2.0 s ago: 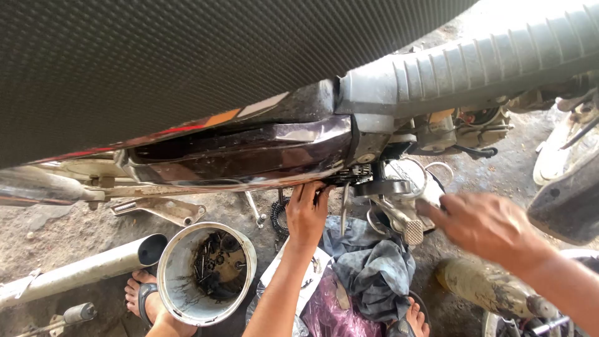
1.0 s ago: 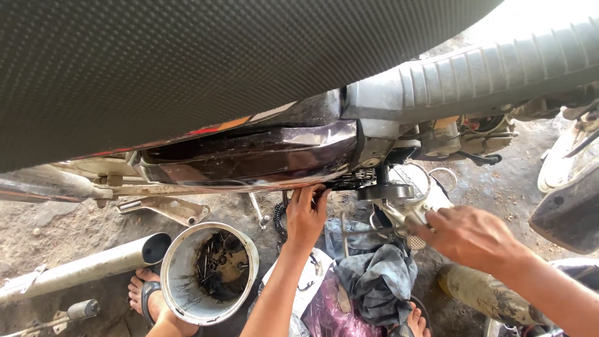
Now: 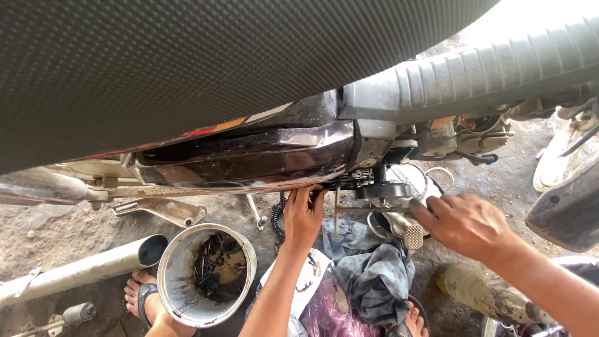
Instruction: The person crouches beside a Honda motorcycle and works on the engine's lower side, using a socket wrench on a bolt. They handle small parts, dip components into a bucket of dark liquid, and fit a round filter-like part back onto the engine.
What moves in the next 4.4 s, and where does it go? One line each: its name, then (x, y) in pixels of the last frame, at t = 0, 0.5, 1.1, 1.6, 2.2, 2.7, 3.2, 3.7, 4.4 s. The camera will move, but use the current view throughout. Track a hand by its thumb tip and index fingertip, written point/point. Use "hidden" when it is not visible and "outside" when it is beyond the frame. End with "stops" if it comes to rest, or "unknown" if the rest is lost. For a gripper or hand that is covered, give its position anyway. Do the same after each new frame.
metal T-handle socket wrench: (376, 211) (387, 210) (376, 228) (362, 267) (356, 273) (359, 273) (357, 271) (373, 297) (357, 258)
left hand: (323, 192)/(315, 187) (325, 192)/(316, 186) (323, 191)/(314, 187) (324, 225)/(320, 219) (286, 318)/(286, 300) (282, 320)/(292, 285) (291, 293)/(295, 274) (364, 304)/(374, 280) (360, 242)/(361, 246)
right hand: (434, 216)/(414, 203) (435, 230)/(447, 227) (427, 224)/(412, 216) (381, 286)/(388, 282) (344, 307)/(349, 300) (350, 317)/(348, 306) (360, 296)/(370, 296) (373, 296)/(366, 293) (370, 314)/(361, 290)

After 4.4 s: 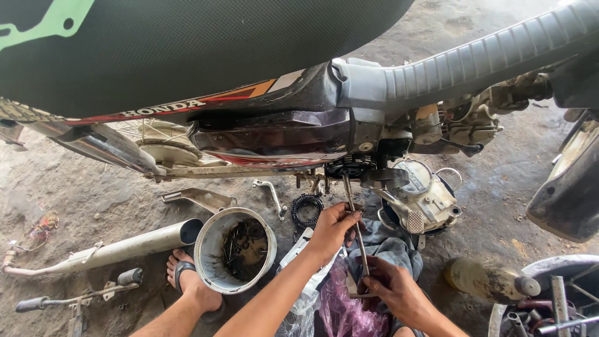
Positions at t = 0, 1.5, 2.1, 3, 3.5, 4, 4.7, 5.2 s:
left hand: (359, 214)/(360, 218) (352, 217)/(357, 227) (373, 239)/(377, 238) (368, 239)/(371, 249) (366, 235)/(375, 242) (381, 245)/(381, 249) stops
right hand: (366, 278)/(360, 260) (352, 253)/(353, 265) (364, 249)/(365, 255) (363, 255)/(354, 250) (358, 258)/(361, 254) (363, 253)/(362, 254) stops

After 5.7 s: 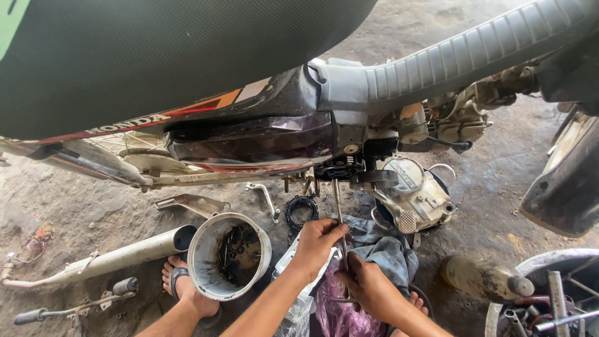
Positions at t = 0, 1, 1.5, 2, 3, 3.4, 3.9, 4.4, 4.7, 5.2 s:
left hand: (346, 228)/(350, 232) (339, 213)/(348, 219) (350, 226)/(357, 229) (359, 262)/(365, 248) (368, 260)/(366, 246) (368, 261)/(365, 247) (351, 232)/(355, 221) (342, 223)/(343, 230) (340, 220)/(344, 224) (337, 219)/(344, 223)
right hand: (338, 273)/(348, 270) (328, 288)/(347, 237) (342, 276)/(344, 265) (346, 258)/(347, 254) (347, 255)/(346, 256) (345, 255)/(342, 255) (346, 257)/(344, 251) (335, 264)/(345, 268) (336, 261)/(347, 261) (336, 265)/(339, 257)

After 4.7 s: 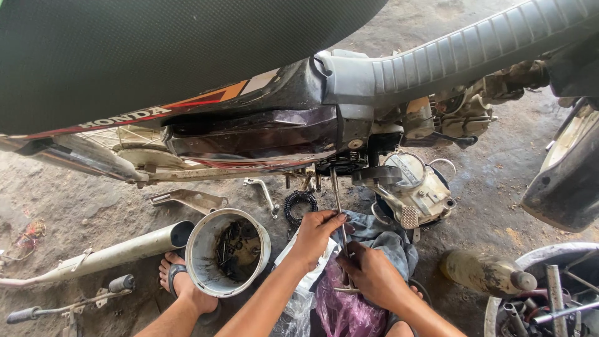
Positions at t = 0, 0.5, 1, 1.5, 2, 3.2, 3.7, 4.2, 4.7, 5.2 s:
metal T-handle socket wrench: (342, 227) (340, 227) (338, 227) (343, 225) (355, 227) (353, 229) (353, 227) (342, 230) stops
left hand: (344, 217)/(347, 222) (340, 217)/(347, 221) (340, 214)/(344, 219) (344, 214)/(349, 218) (353, 223)/(363, 220) (373, 260)/(368, 242) (375, 258)/(371, 243) (343, 218)/(346, 218) (343, 213)/(347, 216) (343, 216)/(348, 223)
right hand: (340, 260)/(351, 259) (340, 263)/(343, 255) (321, 289)/(345, 252) (342, 290)/(345, 240) (347, 261)/(354, 257) (353, 261)/(351, 257) (352, 259)/(348, 256) (341, 263)/(350, 269) (341, 259)/(352, 259) (341, 259)/(347, 247)

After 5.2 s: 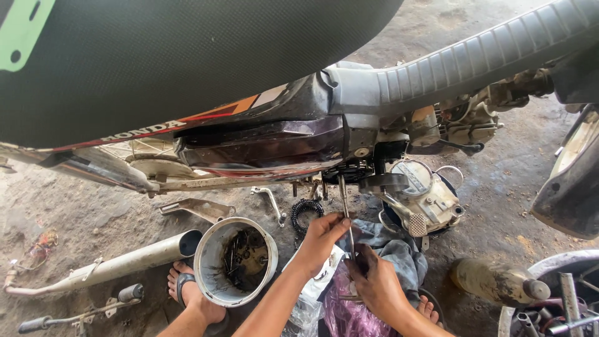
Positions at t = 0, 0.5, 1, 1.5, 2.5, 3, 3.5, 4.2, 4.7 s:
metal T-handle socket wrench: (349, 233) (359, 234) (363, 236) (361, 232) (359, 237) (363, 236) (361, 237) (363, 236) (354, 238)
left hand: (349, 222)/(354, 229) (370, 249)/(378, 243) (385, 254)/(383, 249) (383, 258)/(376, 253) (364, 235)/(371, 243) (366, 235)/(373, 244) (377, 258)/(376, 247) (380, 259)/(378, 248) (357, 234)/(362, 236)
right hand: (348, 265)/(353, 253) (360, 260)/(361, 254) (367, 256)/(360, 254) (359, 274)/(364, 252) (360, 260)/(363, 262) (361, 257)/(366, 261) (363, 260)/(360, 263) (366, 261)/(361, 258) (356, 267)/(363, 266)

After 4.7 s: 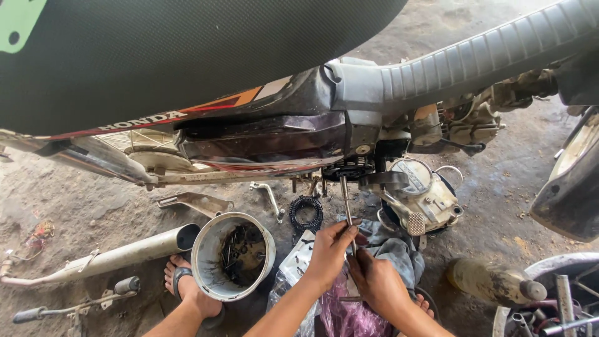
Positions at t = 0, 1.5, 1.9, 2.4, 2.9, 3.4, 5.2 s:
metal T-handle socket wrench: (352, 234) (363, 232) (360, 233) (365, 232) (358, 236) (349, 229) (360, 216)
left hand: (355, 230)/(360, 231) (364, 241)/(378, 239) (381, 253)/(378, 249) (387, 255)/(384, 251) (359, 222)/(362, 227) (348, 215)/(354, 220) (374, 249)/(358, 245)
right hand: (353, 262)/(361, 262) (363, 250)/(363, 250) (360, 253)/(358, 256) (361, 248)/(357, 253) (357, 258)/(361, 260) (354, 259)/(363, 250) unknown

